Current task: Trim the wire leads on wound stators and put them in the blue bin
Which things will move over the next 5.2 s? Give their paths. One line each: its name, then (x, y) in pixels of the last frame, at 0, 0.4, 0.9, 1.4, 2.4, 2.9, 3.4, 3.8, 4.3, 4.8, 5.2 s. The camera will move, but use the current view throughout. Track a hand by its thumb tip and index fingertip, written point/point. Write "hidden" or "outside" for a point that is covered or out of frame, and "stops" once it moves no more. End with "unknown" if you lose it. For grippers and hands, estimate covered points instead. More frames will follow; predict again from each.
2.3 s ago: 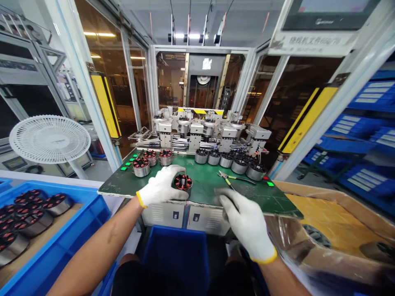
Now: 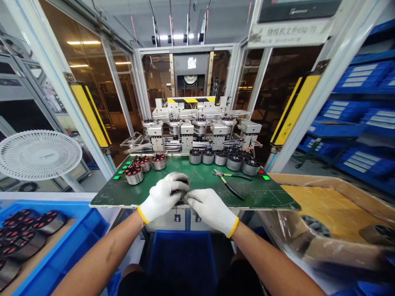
copper-wound stator: (181, 189) (182, 188) (183, 189) (182, 184) (182, 182) (180, 176) (183, 171) (184, 173) (183, 172) (181, 171) (180, 170)
green-and-black wire cutters: (228, 180) (228, 180) (228, 180) (228, 180) (228, 180) (226, 190) (189, 108) (178, 109) (150, 106) (144, 108) (199, 148)
left hand: (182, 192)/(189, 192) (180, 195)/(189, 189) (180, 196)/(188, 192) (183, 192)/(189, 189) (183, 191)/(189, 188) (179, 184)/(184, 183) (189, 177)/(187, 178) (189, 178)/(191, 175) unknown
right hand: (189, 199)/(189, 207) (193, 201)/(187, 191) (286, 180)/(283, 172) (265, 176)/(265, 168) (240, 176)/(243, 165) (239, 208)/(230, 188) (201, 114)/(193, 104) (190, 115)/(184, 112) (163, 115)/(158, 110) (161, 114)/(160, 110) (217, 162)/(213, 153)

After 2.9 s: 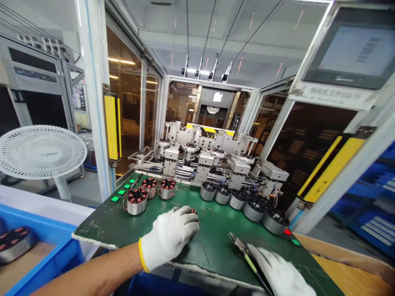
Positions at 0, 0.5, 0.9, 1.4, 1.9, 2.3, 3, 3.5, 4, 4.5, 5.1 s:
copper-wound stator: (191, 219) (193, 211) (193, 212) (192, 211) (191, 210) (190, 209) (181, 228) (181, 228) (178, 234) (178, 231) (180, 238)
green-and-black wire cutters: (248, 256) (215, 141) (201, 137) (173, 128) (170, 130) (229, 197) (216, 228) stops
left hand: (189, 232)/(196, 231) (200, 223)/(197, 223) (199, 222)/(201, 216) unknown
right hand: (262, 288)/(250, 250) (223, 147)/(215, 136) (209, 145)/(202, 139) (181, 138)/(177, 132) (180, 137)/(179, 133) (237, 209)/(231, 195) (314, 261)/(310, 245) (307, 253)/(315, 244) (198, 233)/(184, 214) (198, 242)/(193, 235) (196, 237)/(193, 235)

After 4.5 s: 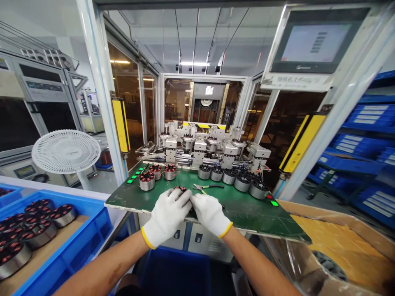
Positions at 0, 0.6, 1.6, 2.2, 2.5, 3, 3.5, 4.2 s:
left hand: (186, 207)/(188, 206) (177, 211)/(183, 211) (185, 205)/(188, 200) (185, 200)/(189, 198) (185, 198)/(188, 198) (187, 204)/(190, 198) (183, 208)/(187, 185) (184, 206)/(186, 187)
right hand: (196, 202)/(192, 200) (194, 200)/(193, 199) (190, 214)/(189, 215) (198, 208)/(198, 211) (193, 214)/(191, 218) (197, 202)/(196, 204) (171, 243)/(168, 222) (193, 201)/(194, 202)

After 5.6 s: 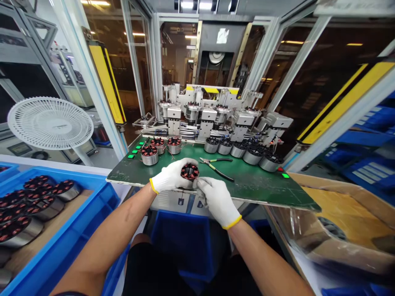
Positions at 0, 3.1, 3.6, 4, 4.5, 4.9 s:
copper-wound stator: (189, 174) (183, 260) (176, 253) (172, 248) (164, 236) (168, 249)
green-and-black wire cutters: (215, 166) (215, 166) (215, 166) (215, 166) (205, 186) (213, 229)
left hand: (192, 184)/(197, 165) (178, 243)/(183, 233) (184, 254)/(188, 246) (180, 280)/(181, 245) (166, 253)/(173, 232) (173, 265)/(176, 246)
right hand: (197, 181)/(193, 186) (189, 249)/(184, 236) unknown

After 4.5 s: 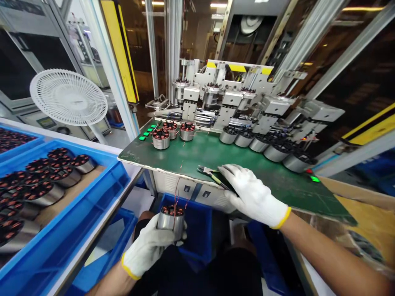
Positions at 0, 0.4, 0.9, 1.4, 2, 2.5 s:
copper-wound stator: (172, 221) (175, 235) (177, 245) (176, 247) (173, 252) (176, 258)
green-and-black wire cutters: (217, 178) (222, 223) (217, 242) (214, 250) (217, 242) (213, 246)
left hand: (173, 238)/(180, 219) (179, 250)/(182, 233) (173, 270)/(175, 238) (171, 275)/(176, 238) (173, 269)/(171, 224) (176, 271)/(175, 226)
right hand: (227, 188)/(222, 168) (232, 229)/(219, 207) (233, 249)/(208, 222) (225, 256)/(206, 235) (242, 259)/(216, 223) (229, 255)/(207, 227)

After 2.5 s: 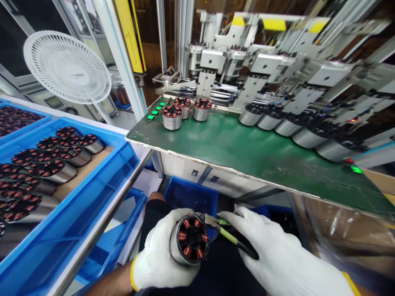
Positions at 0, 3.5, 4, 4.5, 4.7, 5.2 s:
copper-wound stator: (189, 240) (56, 186) (56, 186) (56, 186) (56, 186) hidden
copper-wound stator: (172, 118) (205, 130) (222, 137) (221, 133) (219, 135) (221, 138)
left hand: (191, 256)/(189, 211) (212, 143)/(202, 134) (226, 147)/(219, 139) (227, 146)/(219, 135) (229, 147)/(220, 138) (230, 146)/(221, 142)

